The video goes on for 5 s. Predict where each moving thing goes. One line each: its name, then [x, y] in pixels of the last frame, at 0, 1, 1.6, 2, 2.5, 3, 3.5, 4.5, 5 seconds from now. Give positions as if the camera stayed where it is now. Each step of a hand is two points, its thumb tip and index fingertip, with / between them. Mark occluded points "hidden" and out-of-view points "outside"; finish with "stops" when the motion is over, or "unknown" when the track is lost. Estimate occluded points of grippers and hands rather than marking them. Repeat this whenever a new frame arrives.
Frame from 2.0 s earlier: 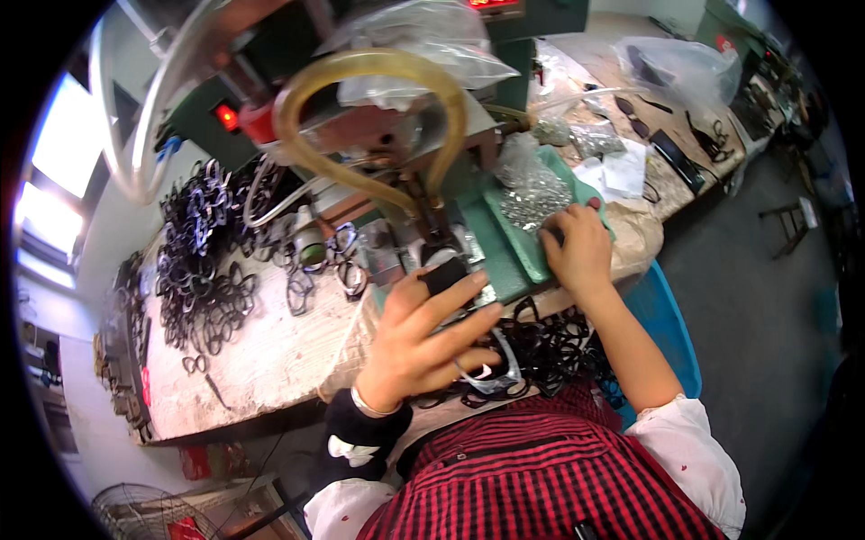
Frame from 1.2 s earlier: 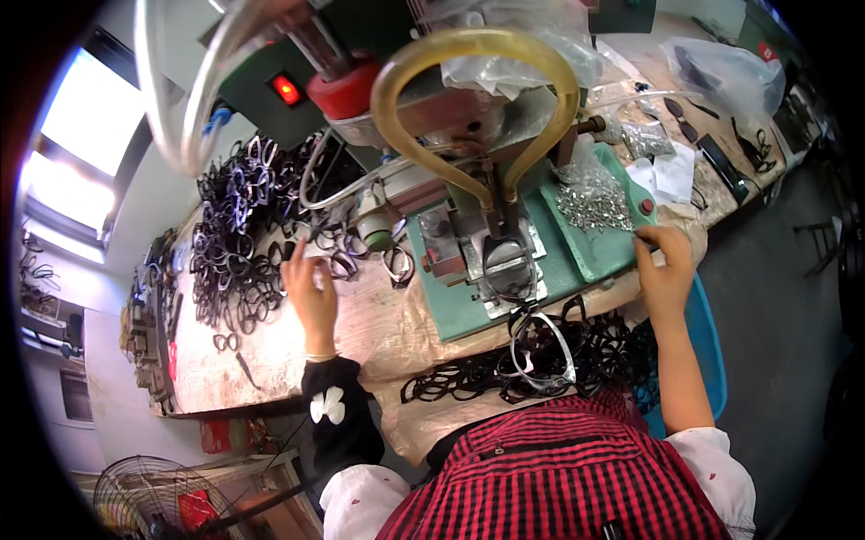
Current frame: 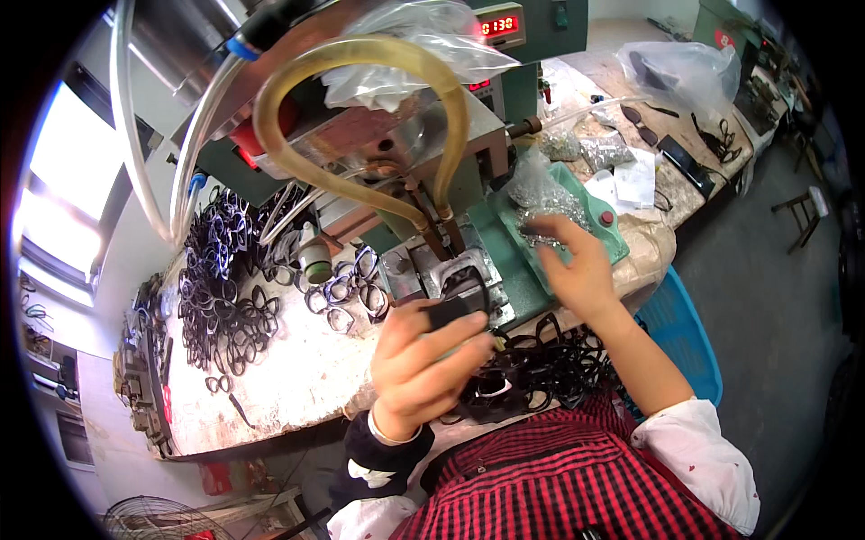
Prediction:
small black pressing block: [445, 313] hidden hidden [330, 333] [358, 272] [471, 307] [465, 307] [314, 294] [346, 308]
dark plastic eyeglass frame: hidden hidden hidden [314, 308] [302, 295] [495, 338] stops
left hand: [477, 353]/[486, 336] [510, 350]/[495, 318] [311, 330]/[299, 315] [319, 316]/[322, 301] [315, 304]/[310, 288] [493, 342]/[505, 329] [494, 348]/[502, 330] [300, 288]/[309, 285] [324, 314]/[330, 300]
right hand: [543, 249]/[533, 224] [534, 390]/[536, 375] [595, 262]/[595, 253] [489, 250]/[494, 212] [463, 262]/[472, 218] [579, 262]/[563, 245] [580, 261]/[581, 254] [614, 277]/[615, 260] [479, 258]/[491, 208]

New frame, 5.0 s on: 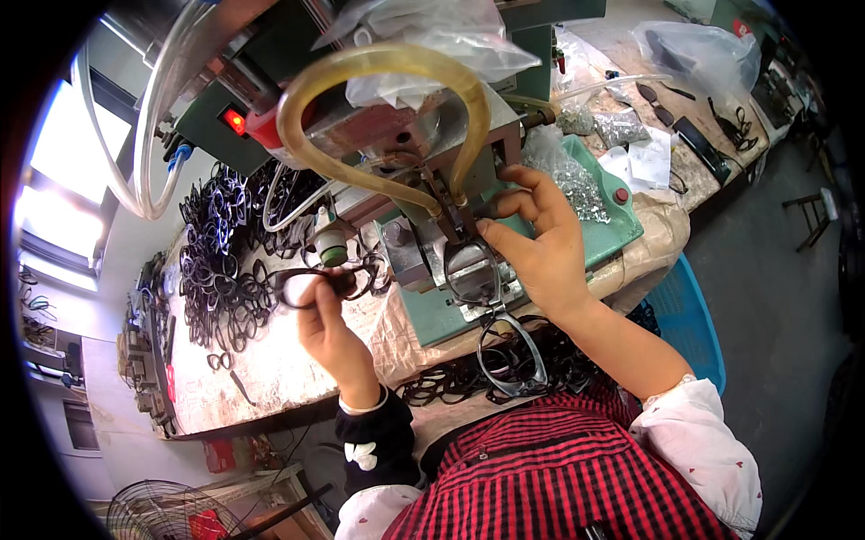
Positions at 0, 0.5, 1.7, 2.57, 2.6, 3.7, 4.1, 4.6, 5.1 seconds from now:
small black pressing block: [342, 283] [448, 290] hidden [350, 313] [350, 313] [465, 290] [469, 291] [264, 329] [279, 322]
dark plastic eyeglass frame: [327, 282] [472, 310] [494, 312] [510, 305] [514, 303] hidden hidden hidden hidden
dark plastic eyeglass frame: hidden hidden [318, 276] hidden hidden [494, 317] [488, 320] [496, 312] [496, 312]
left hand: [319, 290]/[326, 275] [474, 334]/[482, 318] [310, 277]/[304, 251] [335, 286]/[336, 282] [334, 282]/[331, 278] [483, 337]/[494, 321] [485, 340]/[503, 318] [270, 336]/[251, 318] [350, 253]/[343, 258]
right hand: [483, 231]/[497, 177] [501, 243]/[493, 182] [591, 223]/[591, 213] [485, 230]/[496, 179] [483, 229]/[494, 177] [585, 186]/[579, 163] [597, 230]/[601, 225] [583, 222]/[587, 218] [599, 231]/[602, 225]

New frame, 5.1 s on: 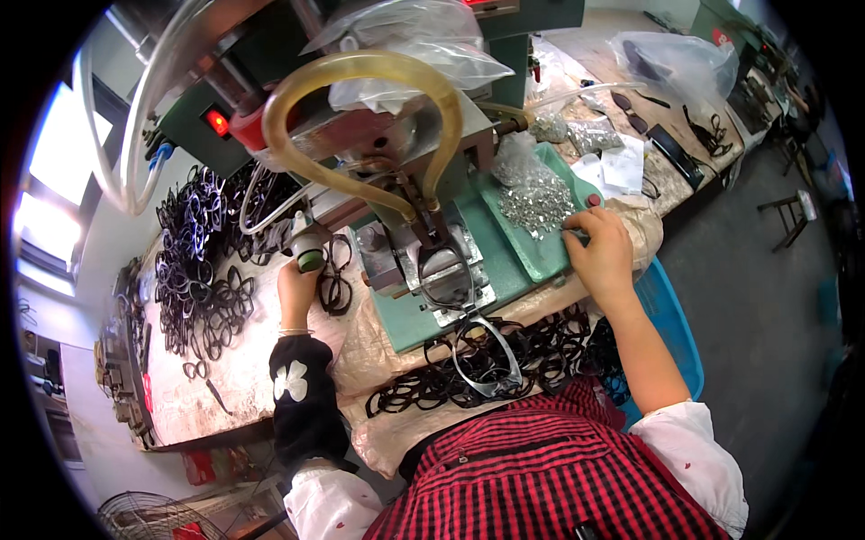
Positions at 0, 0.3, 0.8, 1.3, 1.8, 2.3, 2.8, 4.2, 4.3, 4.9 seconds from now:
small black pressing block: [252, 331] [265, 325] [300, 309] [316, 307] [313, 264] [346, 299] [300, 260] [311, 312] [313, 267] [441, 294]
dark plastic eyeglass frame: hidden [314, 296] [262, 334] [281, 341] [279, 269] [318, 323] [263, 257] [279, 336] [279, 266] [464, 319]
left hand: [321, 261]/[314, 267] [318, 279]/[315, 284] [258, 349]/[261, 322] [281, 345]/[283, 322] [279, 284]/[275, 255] [328, 332]/[330, 319] [277, 268]/[268, 245] [273, 351]/[272, 333] [271, 295]/[270, 271] [466, 334]/[476, 317]
right hand: [569, 236]/[572, 231] [569, 229]/[571, 220] [452, 239]/[455, 199] [444, 245]/[464, 181] [428, 248]/[457, 185] [428, 258]/[443, 200] [546, 241]/[552, 237] [441, 243]/[449, 203] [441, 245]/[454, 196] [561, 187]/[576, 142]

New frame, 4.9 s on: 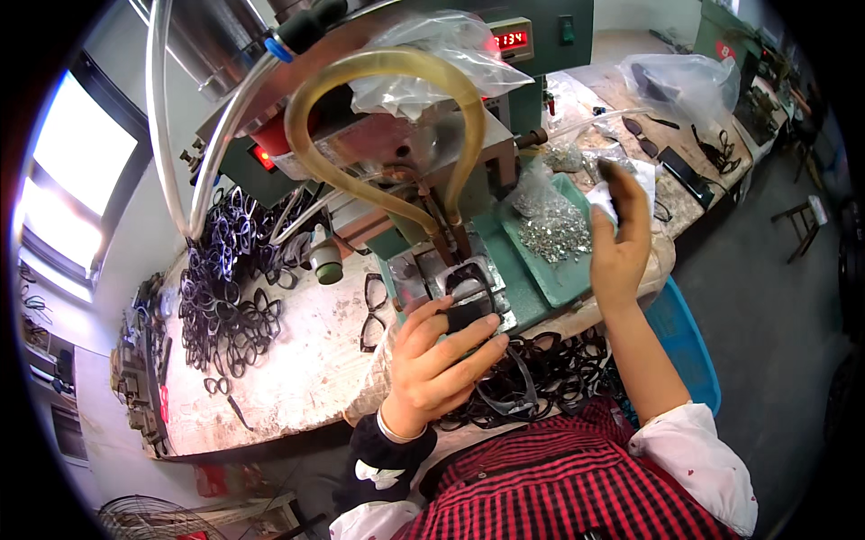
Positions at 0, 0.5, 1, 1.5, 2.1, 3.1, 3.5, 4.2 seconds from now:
small black pressing block: [469, 315] [435, 335] hidden hidden hidden [452, 337] hidden hidden
dark plastic eyeglass frame: hidden hidden hidden hidden [317, 326] [490, 342] stops
dark plastic eyeglass frame: [373, 312] [373, 312] [365, 306] hidden hidden [329, 310] [329, 310] hidden
bunch of dark eyeglass frames: hidden hidden hidden hidden hidden [278, 277] [278, 277] [297, 299]
left hand: [491, 352]/[501, 335] [507, 367]/[468, 336] [370, 305]/[367, 303] [312, 278]/[307, 276] [320, 328]/[320, 305] [491, 374]/[492, 359] [324, 294]/[315, 287] [312, 306]/[304, 301]
right hand: [577, 216]/[590, 173] [574, 258]/[580, 255] [546, 243]/[543, 231] [589, 274]/[587, 260] [470, 264]/[478, 218] [569, 265]/[571, 256] [556, 243]/[550, 233] [534, 273]/[528, 241]

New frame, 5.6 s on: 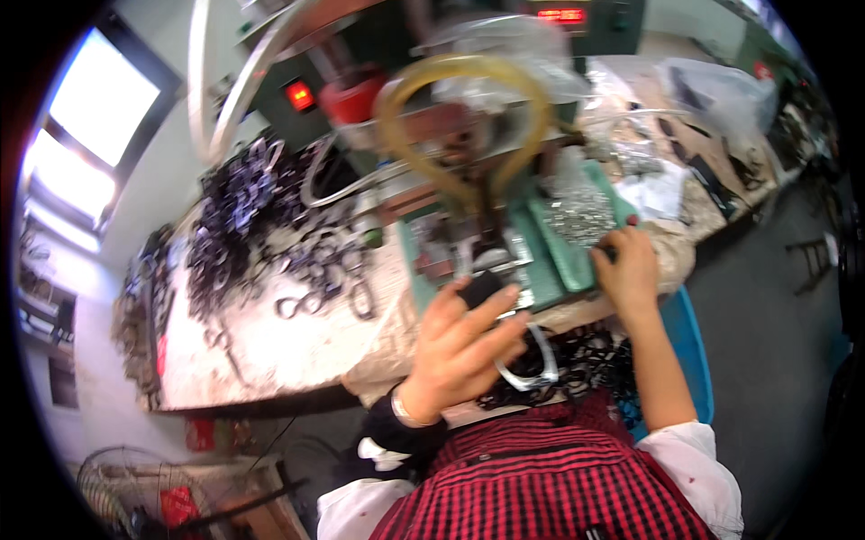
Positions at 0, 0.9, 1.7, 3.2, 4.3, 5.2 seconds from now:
small black pressing block: [481, 290] hidden [381, 238] hidden [376, 228] [390, 247]
dark plastic eyeglass frame: hidden [334, 285] [330, 241] [512, 315] hidden hidden
dark plastic eyeglass frame: hidden hidden hidden hidden [324, 231] [352, 268]
left hand: [514, 344]/[522, 320] [341, 304]/[340, 295] [344, 252]/[340, 229] [317, 250]/[312, 250] [335, 247]/[337, 226] [378, 269]/[370, 260]
right hand: [599, 253]/[608, 249] [611, 251]/[616, 244] [500, 242]/[518, 186] [618, 251]/[619, 242] [491, 237]/[511, 194] [514, 270]/[527, 208]

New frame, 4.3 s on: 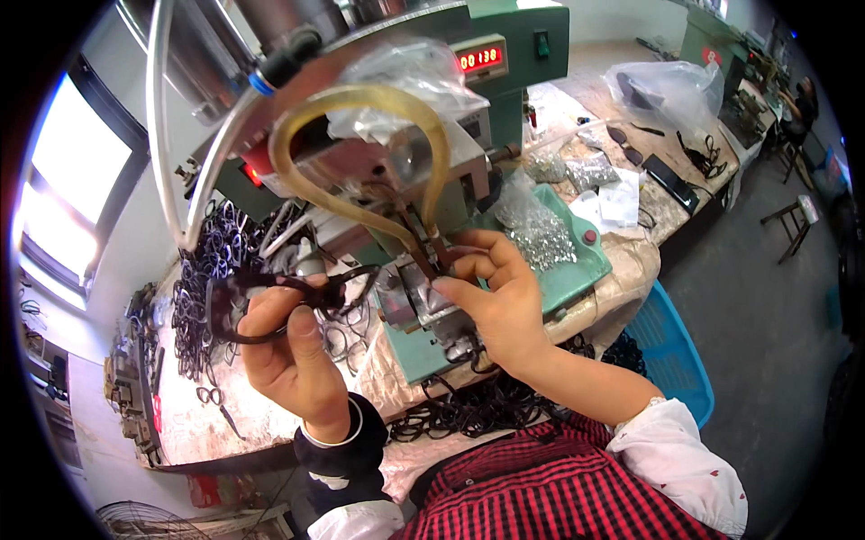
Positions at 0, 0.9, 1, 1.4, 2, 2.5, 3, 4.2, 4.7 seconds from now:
small black pressing block: [328, 292] [343, 307] [386, 326] [447, 325] [280, 369] hidden hidden hidden [441, 328]
dark plastic eyeglass frame: [291, 293] [320, 325] [400, 368] [470, 347] [486, 349] hidden hidden hidden hidden
dark plastic eyeglass frame: hidden hidden hidden hidden hidden hidden hidden [440, 304] [462, 362]
left hand: [295, 312]/[295, 294] [336, 328]/[326, 321] [404, 362]/[411, 365] [470, 363]/[483, 344] [329, 376]/[307, 364] [328, 310]/[315, 300] [297, 324]/[300, 319] [481, 354]/[493, 343] [463, 362]/[472, 349]
right hand: [440, 281]/[454, 237] [464, 310]/[468, 250] [477, 316]/[470, 250] [575, 236]/[567, 221] [562, 272]/[565, 258] [534, 251]/[532, 242] [468, 259]/[465, 219] [533, 291]/[521, 271] [554, 276]/[557, 267]

